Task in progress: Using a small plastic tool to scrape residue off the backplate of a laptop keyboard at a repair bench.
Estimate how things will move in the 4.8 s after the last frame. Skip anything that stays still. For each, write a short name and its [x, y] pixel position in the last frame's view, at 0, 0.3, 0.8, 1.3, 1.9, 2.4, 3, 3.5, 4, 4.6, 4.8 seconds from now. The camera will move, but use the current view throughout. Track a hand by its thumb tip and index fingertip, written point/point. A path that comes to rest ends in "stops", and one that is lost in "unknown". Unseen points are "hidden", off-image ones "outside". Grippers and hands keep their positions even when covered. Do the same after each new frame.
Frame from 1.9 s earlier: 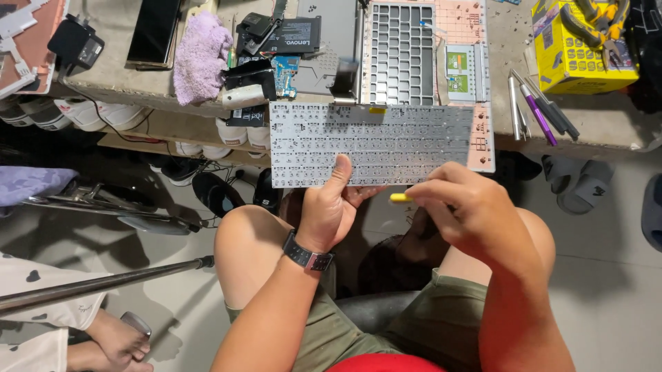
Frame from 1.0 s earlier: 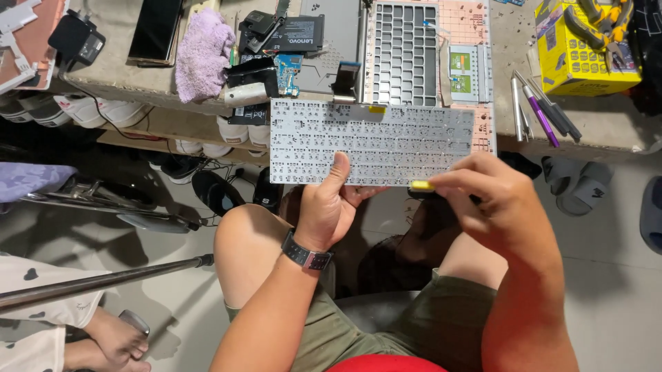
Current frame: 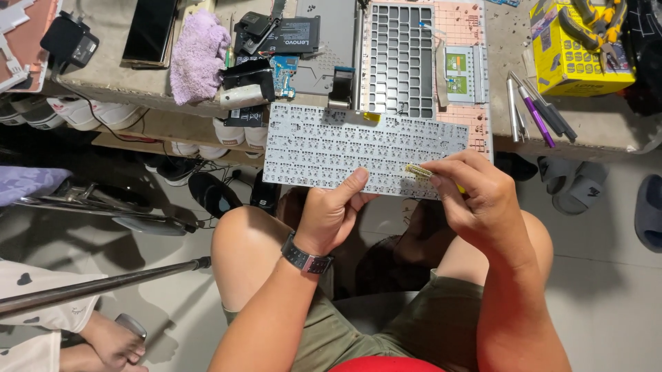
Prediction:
laptop keyboard with silver backplate: [365, 151] [354, 144] [352, 139] [357, 126] [359, 101] [353, 104] [356, 110] [355, 104] stops
small yellow plastic brush: [427, 173] [407, 177] [390, 171] [391, 165] [395, 131] [410, 131] [400, 134] [395, 128] [399, 129] [399, 130] [396, 136]
left hand: [356, 186]/[356, 172] [350, 172]/[353, 161] [345, 170]/[353, 161] [353, 154]/[357, 143] [353, 130]/[359, 125] [347, 135]/[353, 127] [359, 141]/[362, 133] [359, 129]/[365, 125] [359, 131]/[363, 126] [365, 131]/[367, 122] [365, 134]/[363, 122]
right hand: [436, 172]/[423, 167] [422, 178]/[410, 173] [409, 173]/[391, 170] [412, 171]/[396, 169] [415, 137]/[401, 142] [423, 129]/[409, 125] [414, 132]/[403, 136] [410, 129]/[396, 129] [411, 129]/[398, 128] [411, 131]/[398, 130] [409, 134]/[397, 134]

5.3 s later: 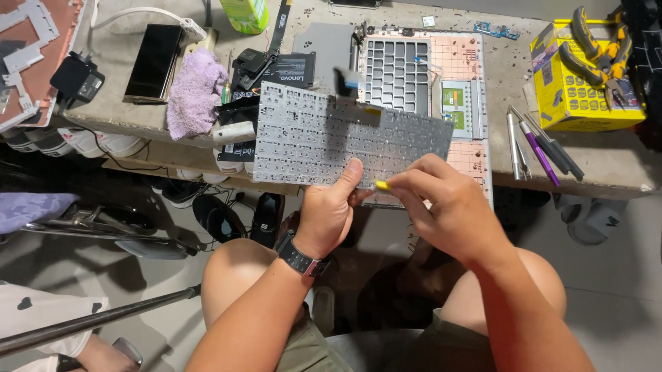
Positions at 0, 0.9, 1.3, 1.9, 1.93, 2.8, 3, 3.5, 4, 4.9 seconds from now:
laptop keyboard with silver backplate: [352, 139] [343, 135] [356, 141] [355, 138] [355, 138] [350, 138] [331, 129] [349, 136] [351, 134] [343, 131]
small yellow plastic brush: [386, 186] [396, 177] [383, 193] [384, 180] [383, 180] [385, 202] [388, 196] [385, 180] [385, 179] [398, 175]
left hand: [356, 176]/[352, 163] [344, 161]/[352, 165] [355, 170]/[356, 163] [354, 169]/[357, 161] [356, 170]/[358, 160] [351, 170]/[348, 158] [333, 157]/[341, 159] [353, 170]/[356, 162] [354, 171]/[352, 158] [346, 163]/[349, 155]
right hand: [399, 185]/[389, 188] [407, 175]/[394, 175] [401, 194]/[387, 195] [397, 179]/[381, 179] [396, 180]/[381, 180] [400, 200]/[386, 206] [402, 193]/[387, 195] [398, 178]/[382, 176] [400, 179]/[383, 177] [409, 174]/[399, 172]

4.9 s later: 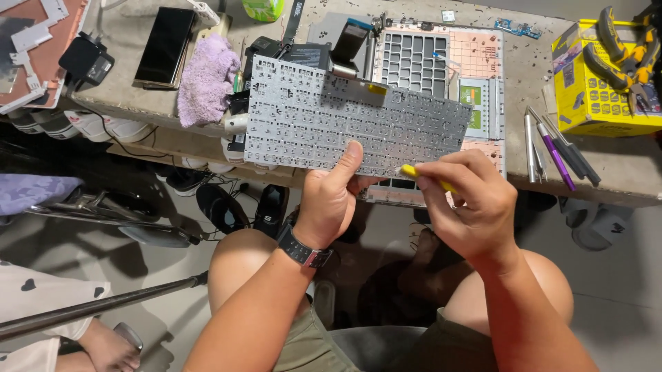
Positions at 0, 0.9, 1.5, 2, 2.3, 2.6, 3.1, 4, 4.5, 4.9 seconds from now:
laptop keyboard with silver backplate: [355, 124] [371, 132] [416, 124] [402, 128] [349, 143] [334, 161] [308, 240] [289, 251] [287, 256] [294, 254]
small yellow plastic brush: [414, 172] [437, 187] [529, 152] [518, 155] [443, 184] [436, 172] [386, 256] [350, 261] [351, 251] [351, 241]
left hand: [356, 158]/[360, 149] [361, 140]/[342, 182] [403, 189]/[399, 148] [388, 170]/[389, 199] [358, 145]/[358, 129] [341, 168]/[341, 150] [308, 241]/[314, 214] [295, 248]/[295, 224] [288, 252]/[288, 225] [295, 250]/[293, 222]
right hand: [425, 171]/[416, 169] [434, 177]/[432, 170] [486, 151]/[485, 148] [476, 156]/[475, 152] [414, 194]/[409, 185] [454, 179]/[418, 163] [395, 258]/[382, 258] [360, 259]/[354, 262] [359, 249]/[348, 251] [362, 237]/[351, 237]

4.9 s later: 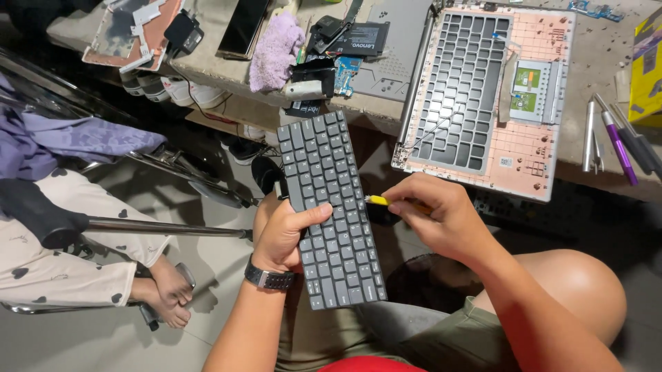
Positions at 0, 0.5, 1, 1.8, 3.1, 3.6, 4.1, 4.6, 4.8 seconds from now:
laptop keyboard with silver backplate: [332, 210] [338, 208] [328, 193] [313, 189] [321, 181] [325, 179] [319, 172] [337, 178] [311, 172]
small yellow plastic brush: [384, 202] [406, 170] [385, 208] [378, 223] [394, 213] [393, 214] [396, 221] [396, 207] [395, 224]
left hand: [333, 206]/[335, 183] [348, 211]/[348, 186] [345, 204]/[338, 178] [333, 199]/[326, 183] [340, 195]/[331, 177] [336, 196]/[324, 177] [328, 198]/[318, 185] [339, 209]/[332, 198] [337, 183]/[331, 172]
right hand: [395, 200]/[384, 197] [413, 180]/[406, 169] [396, 219]/[387, 212] [386, 231]/[382, 220] [402, 222]/[397, 212] [401, 222]/[396, 212] [405, 228]/[401, 218] [403, 216]/[401, 205] [406, 232]/[398, 225]

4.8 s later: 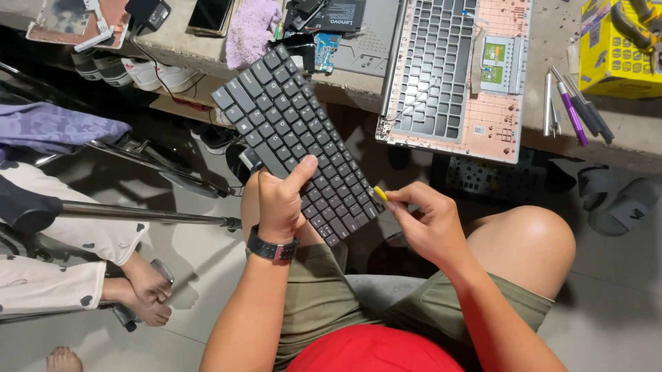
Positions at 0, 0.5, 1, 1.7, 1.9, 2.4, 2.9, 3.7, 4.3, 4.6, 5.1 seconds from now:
laptop keyboard with silver backplate: [299, 147] [309, 150] [311, 154] [282, 145] [292, 145] [286, 142] [306, 152] [331, 173] stops
small yellow plastic brush: [382, 194] [381, 188] [380, 185] [391, 201] [380, 192] [394, 205] [394, 199] [419, 205] [425, 208] [425, 208] [418, 197]
left hand: [325, 156]/[318, 146] [324, 157]/[317, 151] [323, 157]/[315, 149] [302, 152]/[294, 144] [311, 155]/[301, 147] [305, 151]/[293, 144] [324, 160]/[311, 152] [369, 205]/[366, 211] [367, 219]/[358, 234] [371, 223]/[364, 225] [376, 223]/[368, 199]
right hand: [392, 202]/[385, 195] [392, 195]/[385, 188] [391, 191]/[384, 184] [401, 207]/[394, 199] [391, 199]/[384, 192] [404, 211]/[398, 205] [406, 209]/[399, 199] [429, 215]/[421, 202] [436, 217]/[429, 206] [435, 218]/[430, 206] [426, 207]/[421, 194]

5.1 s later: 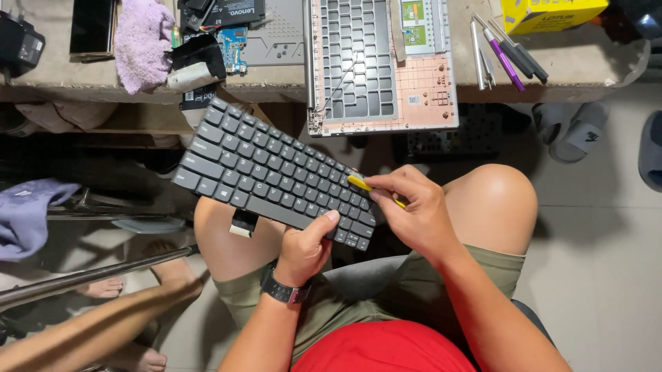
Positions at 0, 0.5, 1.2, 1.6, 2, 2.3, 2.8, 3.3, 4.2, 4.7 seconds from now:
laptop keyboard with silver backplate: [276, 175] [267, 174] [277, 179] [286, 179] [294, 180] [301, 183] [301, 183] [303, 183] [295, 183] [291, 184]
small yellow plastic brush: [364, 185] [377, 191] [363, 189] [357, 183] [356, 181] [354, 182] [350, 179] [359, 189] [389, 208] [377, 210]
left hand: [336, 217]/[323, 193] [326, 221]/[319, 214] [336, 217]/[326, 211] [342, 222]/[336, 218] [355, 225]/[352, 218] [360, 223]/[354, 220] [361, 225]/[353, 216] [357, 216]/[353, 205] [341, 210]/[331, 231] [335, 216]/[326, 233]
right hand: [375, 192]/[366, 182] [389, 197]/[381, 188] [377, 195]/[369, 190] [372, 188]/[363, 184] [370, 187]/[361, 181] [368, 191]/[359, 183] [361, 187]/[353, 181] [372, 200]/[364, 195] [403, 215]/[395, 213] [389, 218]/[386, 215]

